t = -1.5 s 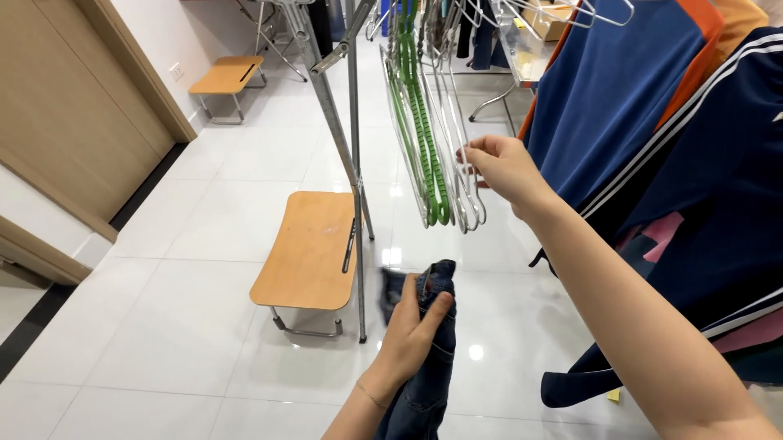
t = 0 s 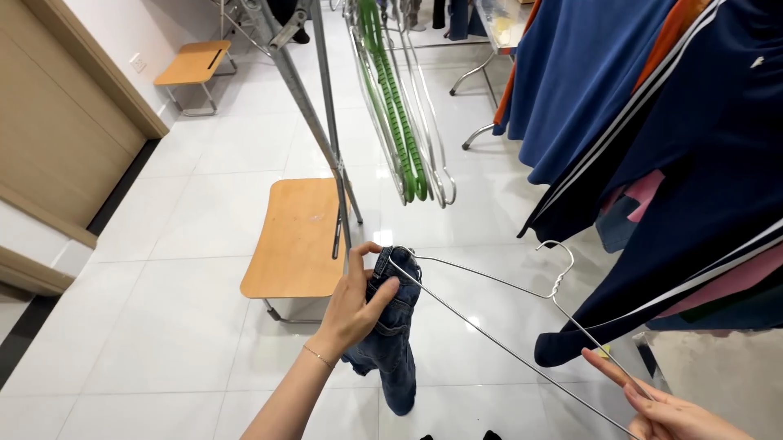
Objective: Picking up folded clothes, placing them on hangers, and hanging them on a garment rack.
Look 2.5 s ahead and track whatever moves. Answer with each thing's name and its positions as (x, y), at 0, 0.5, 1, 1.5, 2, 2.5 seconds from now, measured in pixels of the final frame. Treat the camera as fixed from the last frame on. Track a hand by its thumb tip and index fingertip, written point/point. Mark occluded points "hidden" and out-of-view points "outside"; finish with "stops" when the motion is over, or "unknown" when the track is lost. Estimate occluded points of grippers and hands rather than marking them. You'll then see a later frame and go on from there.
dark blue jeans: (389, 328) (388, 354) (395, 356) (396, 386) (399, 373) (382, 345)
silver wire hanger: hidden (527, 334) (528, 329) (488, 337) (415, 324) (377, 300)
left hand: (393, 279)/(383, 256) (387, 282)/(389, 261) (379, 276)/(408, 277) (317, 309)/(351, 303) (257, 304)/(285, 299) (201, 284)/(238, 283)

